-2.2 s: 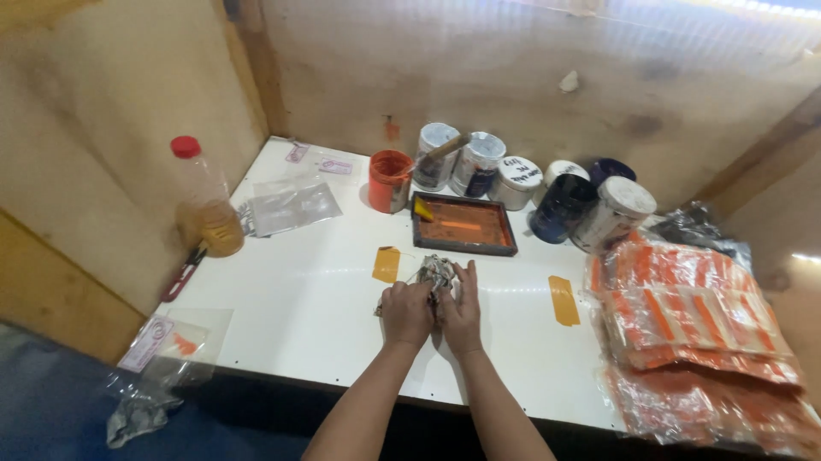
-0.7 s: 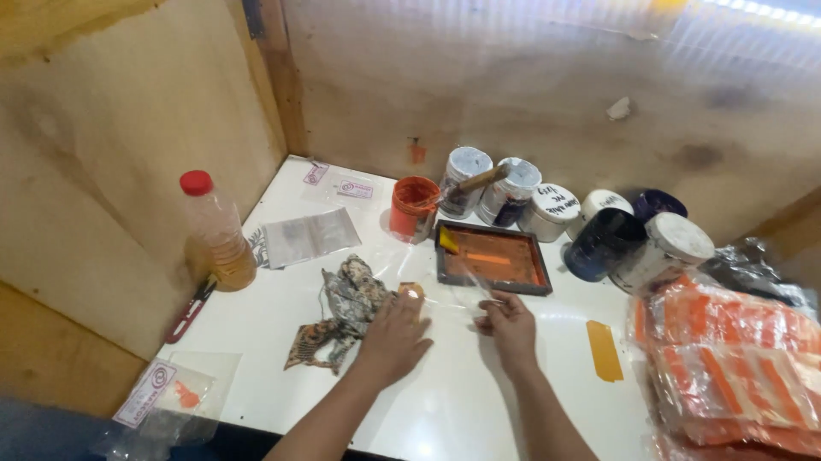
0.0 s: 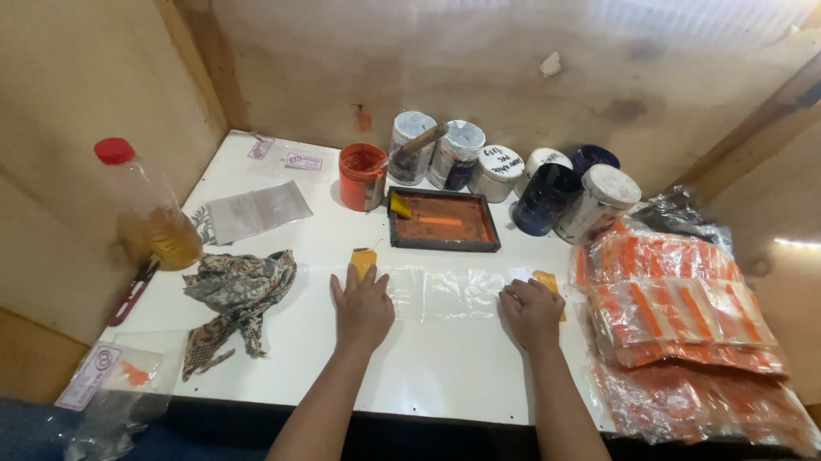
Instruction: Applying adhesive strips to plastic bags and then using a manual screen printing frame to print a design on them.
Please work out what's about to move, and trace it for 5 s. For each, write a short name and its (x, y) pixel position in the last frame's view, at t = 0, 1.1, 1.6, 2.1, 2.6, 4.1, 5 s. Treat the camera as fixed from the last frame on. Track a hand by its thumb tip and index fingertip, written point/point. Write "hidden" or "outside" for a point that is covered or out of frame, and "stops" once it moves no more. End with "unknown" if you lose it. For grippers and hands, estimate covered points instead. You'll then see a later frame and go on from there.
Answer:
left hand: (383, 295)/(387, 279) (377, 270)/(381, 270) (374, 268)/(375, 298) (374, 270)/(367, 257) (368, 285)/(364, 264) (401, 309)/(406, 261) (406, 268)/(400, 253)
right hand: (503, 292)/(505, 288) (535, 279)/(540, 277) (545, 291)/(530, 285) (533, 278)/(532, 280) (534, 302)/(545, 283) (374, 279)/(385, 259) (497, 283)/(526, 268)

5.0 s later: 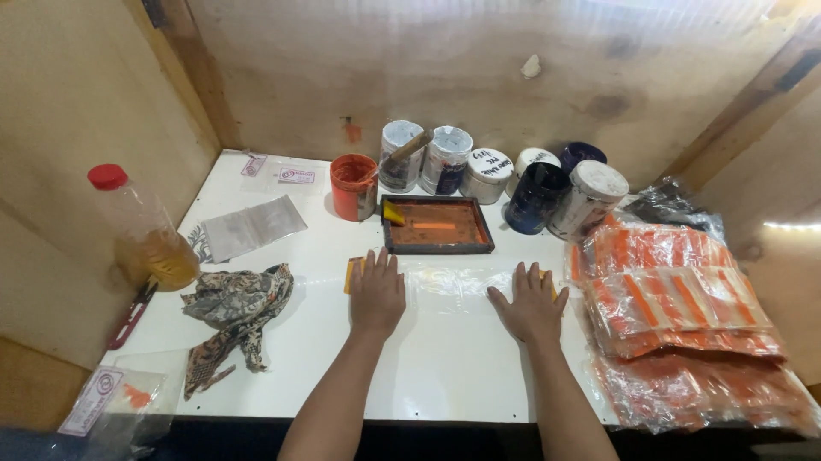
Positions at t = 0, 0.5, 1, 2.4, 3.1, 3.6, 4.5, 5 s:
left hand: (400, 274)/(393, 260) (424, 286)/(411, 266) (406, 320)/(411, 274) (412, 291)/(406, 266) (411, 290)/(406, 266) (413, 289)/(408, 261) (418, 294)/(403, 271) (375, 293)/(370, 277)
right hand: (491, 284)/(519, 267) (494, 283)/(518, 268) (375, 283)/(383, 263) (405, 288)/(421, 261) (404, 289)/(420, 267) (412, 287)/(419, 268) (502, 290)/(518, 279) (534, 291)/(535, 282)

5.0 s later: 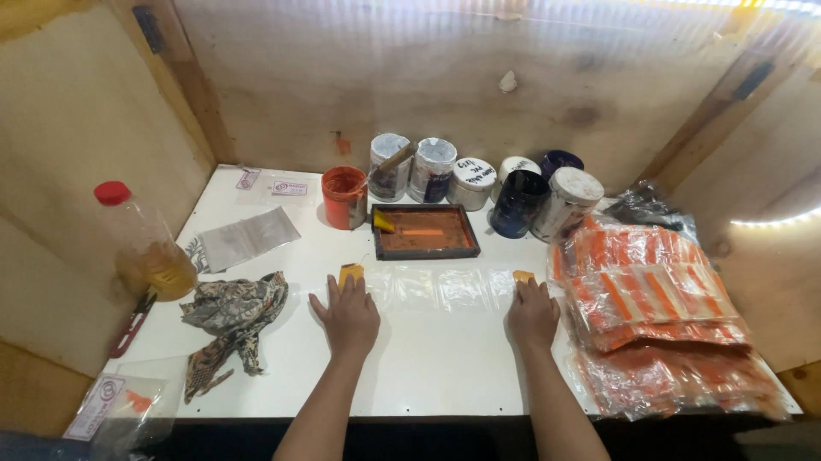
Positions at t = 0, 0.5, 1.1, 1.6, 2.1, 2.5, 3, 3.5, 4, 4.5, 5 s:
left hand: (367, 297)/(362, 282) (399, 306)/(382, 291) (394, 303)/(377, 284) (403, 295)/(399, 269) (411, 287)/(398, 271) (415, 291)/(398, 272) (416, 293)/(397, 273) (421, 300)/(395, 271) (421, 295)/(392, 273) (416, 295)/(391, 270) (417, 296)/(387, 266)
right hand: (519, 291)/(520, 283) (503, 293)/(508, 286) (501, 292)/(512, 283) (385, 285)/(395, 268) (474, 284)/(496, 268) (474, 285)/(497, 269) (475, 288)/(496, 269) (475, 288)/(499, 269) (477, 287)/(499, 270) (478, 285)/(505, 266) (479, 284)/(512, 270)

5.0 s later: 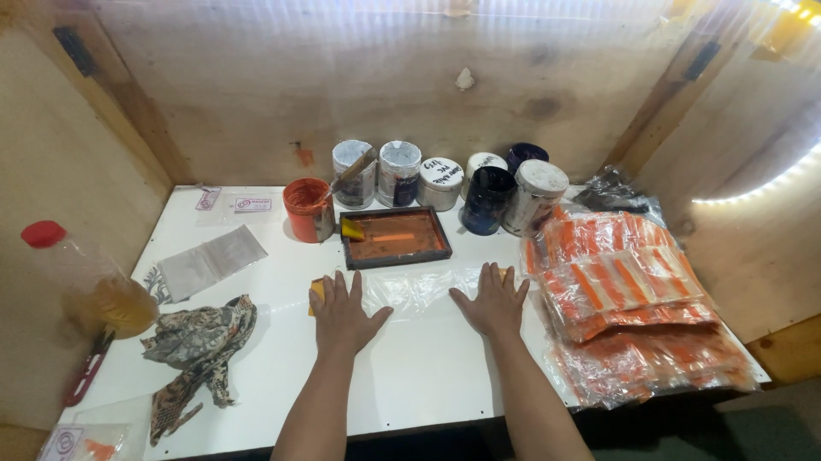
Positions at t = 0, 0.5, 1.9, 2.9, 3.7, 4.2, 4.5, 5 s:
left hand: (389, 305)/(357, 276) (383, 306)/(357, 279) (345, 297)/(341, 285) (350, 316)/(345, 300) (384, 298)/(367, 277) (390, 300)/(367, 276) (387, 303)/(366, 277) (395, 307)/(363, 275)
right hand: (451, 286)/(484, 268) (454, 285)/(480, 265) (472, 280)/(482, 268) (475, 298)/(489, 284) (431, 296)/(457, 276) (406, 287)/(422, 268) (386, 292)/(404, 271) (453, 281)/(475, 261)

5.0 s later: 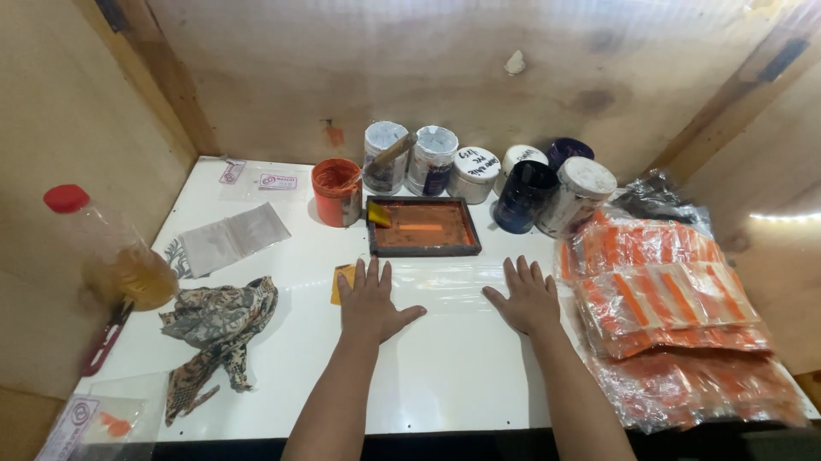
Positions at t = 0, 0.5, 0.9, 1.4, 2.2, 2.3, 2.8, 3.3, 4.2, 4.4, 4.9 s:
screen printing frame: (422, 227) (422, 227) (422, 227) (422, 227) (425, 235) (422, 242) (418, 258) (387, 288) (372, 288) (372, 290) (355, 289)
small yellow squeegee: (378, 215) (378, 215) (378, 215) (378, 215) (375, 230) (369, 241) (377, 286) (372, 333) (362, 323) (361, 328) (345, 328)
left hand: (423, 305)/(389, 267) (425, 307)/(383, 268) (381, 276)/(337, 246) (369, 254)/(363, 249) (377, 250)/(375, 261) (372, 261)/(374, 273) (387, 323)/(373, 307) (370, 355)/(343, 310) (340, 348)/(313, 300) (338, 351)/(314, 307) (324, 356)/(307, 317)
right hand: (485, 282)/(507, 262) (486, 282)/(513, 263) (493, 278)/(526, 253) (509, 271)/(526, 261) (504, 273)/(504, 270) (455, 296)/(462, 282) (416, 315)/(433, 283) (421, 325)/(425, 296) (425, 320)/(418, 314) (425, 323)/(417, 320) (409, 340)/(404, 333)

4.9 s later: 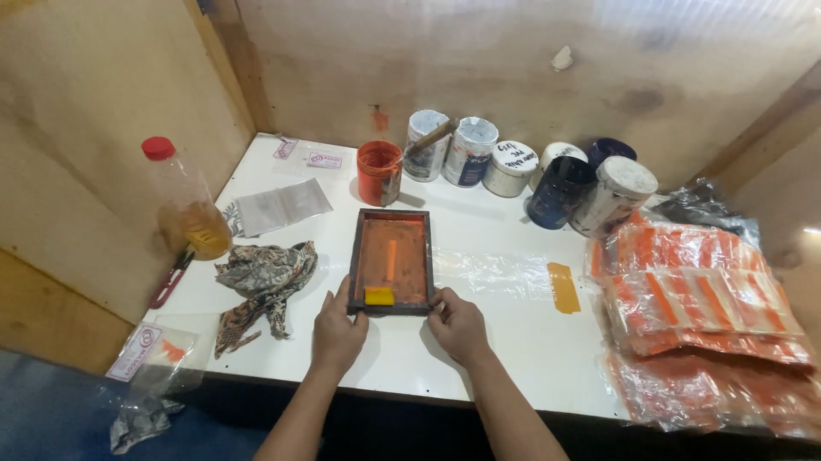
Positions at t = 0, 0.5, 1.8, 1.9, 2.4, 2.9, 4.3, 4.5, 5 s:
small yellow squeegee: (378, 296) (373, 296) (390, 305) (389, 306) (389, 305) (389, 297) (478, 259) (477, 260) (437, 256)
left hand: (357, 317)/(345, 281) (353, 315)/(339, 278) (364, 325)/(355, 288) (364, 324)/(356, 289) (360, 299)/(352, 283) (371, 271)/(365, 258) (377, 262)/(367, 250) (371, 262)/(365, 250) (367, 256)/(368, 240)
right hand: (436, 315)/(432, 309) (425, 313)/(426, 310) (447, 312)/(443, 311) (447, 311)/(443, 311) (426, 303)/(430, 299) (399, 305)/(399, 304) (491, 266)/(487, 265) (489, 266)/(486, 266) (452, 260)/(449, 247)

